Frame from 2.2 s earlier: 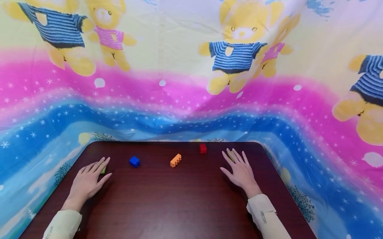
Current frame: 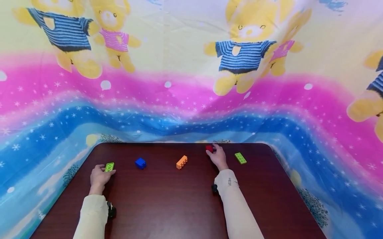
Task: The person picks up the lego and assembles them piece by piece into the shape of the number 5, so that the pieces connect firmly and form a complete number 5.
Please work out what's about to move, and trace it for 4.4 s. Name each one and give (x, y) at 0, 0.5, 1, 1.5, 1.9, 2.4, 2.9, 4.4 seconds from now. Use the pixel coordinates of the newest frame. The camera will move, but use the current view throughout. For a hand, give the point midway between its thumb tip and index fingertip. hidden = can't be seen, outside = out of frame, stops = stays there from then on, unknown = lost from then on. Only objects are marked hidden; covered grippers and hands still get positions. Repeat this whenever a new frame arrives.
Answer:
lime green flat lego plate: (109, 168) (109, 167) (109, 167) (110, 168) (114, 167) (125, 164) (139, 166) (152, 186)
left hand: (109, 168) (109, 170) (109, 170) (111, 169) (115, 168) (126, 164) (140, 167) (154, 185)

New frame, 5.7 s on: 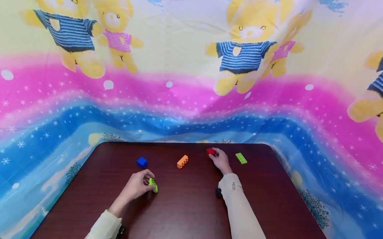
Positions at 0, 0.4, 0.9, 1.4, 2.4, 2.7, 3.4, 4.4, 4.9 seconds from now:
lime green flat lego plate: (153, 185) (155, 185) (158, 183) (160, 185) (161, 188) (162, 188) (162, 189) (165, 189) (167, 190)
red square lego brick: (211, 152) (211, 152) (211, 151) (211, 152) (211, 152) (211, 152) (210, 152) (206, 150) (200, 154)
left hand: (156, 184) (158, 184) (162, 186) (163, 188) (164, 191) (164, 190) (162, 191) (165, 191) (166, 192)

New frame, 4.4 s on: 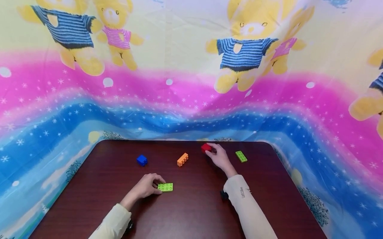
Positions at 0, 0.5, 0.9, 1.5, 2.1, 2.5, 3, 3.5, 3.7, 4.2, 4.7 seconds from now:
red square lego brick: (206, 148) (200, 152) (196, 157) (187, 166) (179, 178) (177, 182) (176, 184) (174, 184) stops
right hand: (208, 148) (202, 151) (198, 157) (189, 167) (180, 178) (177, 183) (175, 185) (173, 185) (172, 185) stops

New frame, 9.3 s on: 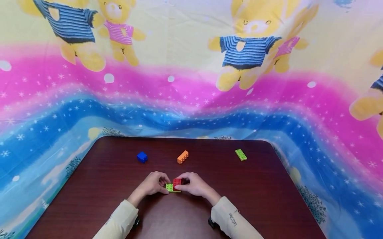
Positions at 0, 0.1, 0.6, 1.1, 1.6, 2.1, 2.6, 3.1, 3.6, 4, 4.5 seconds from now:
orange long lego brick: (183, 157) (183, 157) (183, 157) (183, 157) (183, 159) (183, 162) stops
right hand: (177, 186) (176, 186) (180, 172) (186, 153) (186, 157) (188, 161) (189, 165) stops

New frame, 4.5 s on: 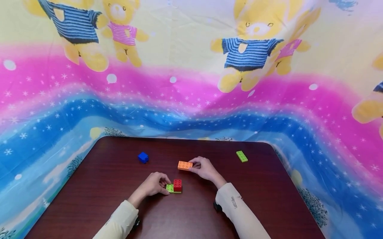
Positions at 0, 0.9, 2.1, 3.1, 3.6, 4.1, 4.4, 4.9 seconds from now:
orange long lego brick: (185, 166) (178, 172) (173, 179) stops
right hand: (190, 167) (183, 173) (178, 181) stops

